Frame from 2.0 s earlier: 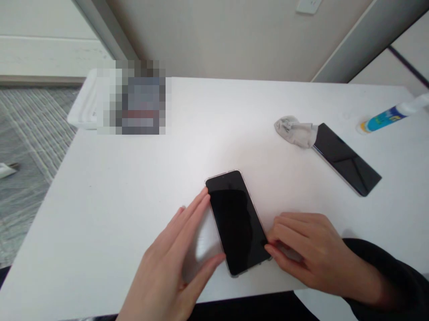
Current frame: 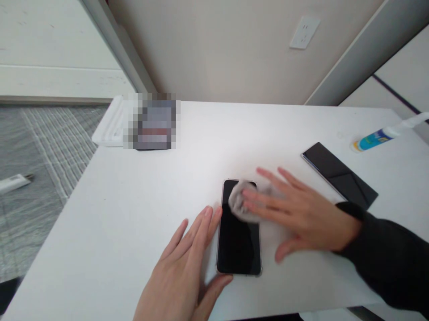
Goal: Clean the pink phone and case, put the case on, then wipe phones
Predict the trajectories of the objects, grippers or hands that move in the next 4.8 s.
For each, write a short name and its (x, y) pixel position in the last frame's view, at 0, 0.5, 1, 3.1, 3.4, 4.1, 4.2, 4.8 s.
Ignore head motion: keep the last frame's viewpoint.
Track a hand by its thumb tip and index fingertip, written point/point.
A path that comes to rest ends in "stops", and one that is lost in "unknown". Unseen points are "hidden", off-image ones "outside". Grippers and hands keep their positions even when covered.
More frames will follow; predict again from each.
pink phone in clear case: (239, 227) (239, 226) (240, 224) hidden (250, 174) (286, 164) stops
black phone: (339, 176) (339, 176) (339, 176) (338, 172) (323, 201) (276, 226) (262, 224) (238, 239)
grey cleaning cloth: (247, 201) (245, 188) (223, 262) (360, 179) (351, 220) (303, 268) (280, 263) (279, 262)
right hand: (273, 280)/(241, 219) (263, 273)/(234, 214) (266, 308)/(228, 228) (336, 188)/(346, 187) (330, 222)/(334, 222) (276, 252)/(284, 248) (263, 254)/(268, 246) (266, 242)/(271, 247)

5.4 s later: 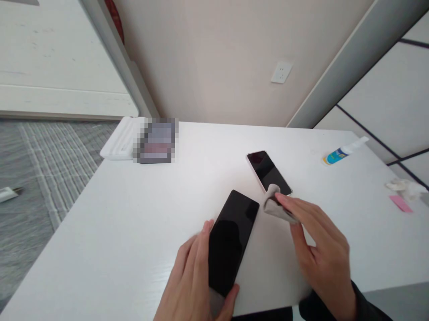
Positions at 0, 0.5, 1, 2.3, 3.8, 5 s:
black phone: (230, 242) (228, 238) (227, 238) (232, 235) (229, 233) (234, 228)
grey cleaning cloth: (278, 204) (232, 232) (247, 207) (219, 264) (250, 220) (223, 254)
left hand: (224, 273)/(207, 226) (216, 273)/(192, 226) (216, 272)/(188, 230) (215, 276)/(189, 223) (221, 271)/(194, 221) (222, 276)/(195, 228)
right hand: (288, 225)/(273, 202) (223, 284)/(214, 238) (224, 292)/(219, 231) (236, 295)/(216, 246) (257, 289)/(235, 231) (233, 288)/(214, 239)

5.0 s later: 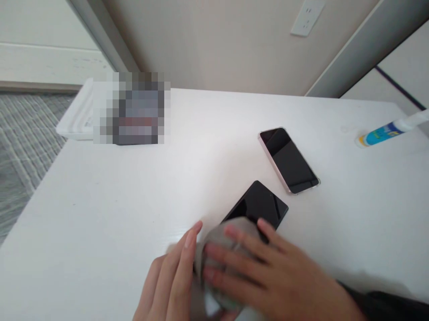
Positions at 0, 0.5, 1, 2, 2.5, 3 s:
black phone: (245, 230) (241, 241) (243, 236) stops
grey cleaning cloth: (230, 260) (233, 231) (265, 187) (237, 266) (266, 193) (260, 215)
left hand: (230, 287)/(191, 236) (234, 290)/(189, 235) (233, 287)/(198, 232) (237, 290)/(194, 233) (237, 290)/(193, 231) (236, 293)/(193, 229)
right hand: (243, 302)/(219, 245) (239, 313)/(219, 234) (253, 295)/(235, 216) outside/(231, 245) (261, 302)/(236, 220) (265, 316)/(242, 228)

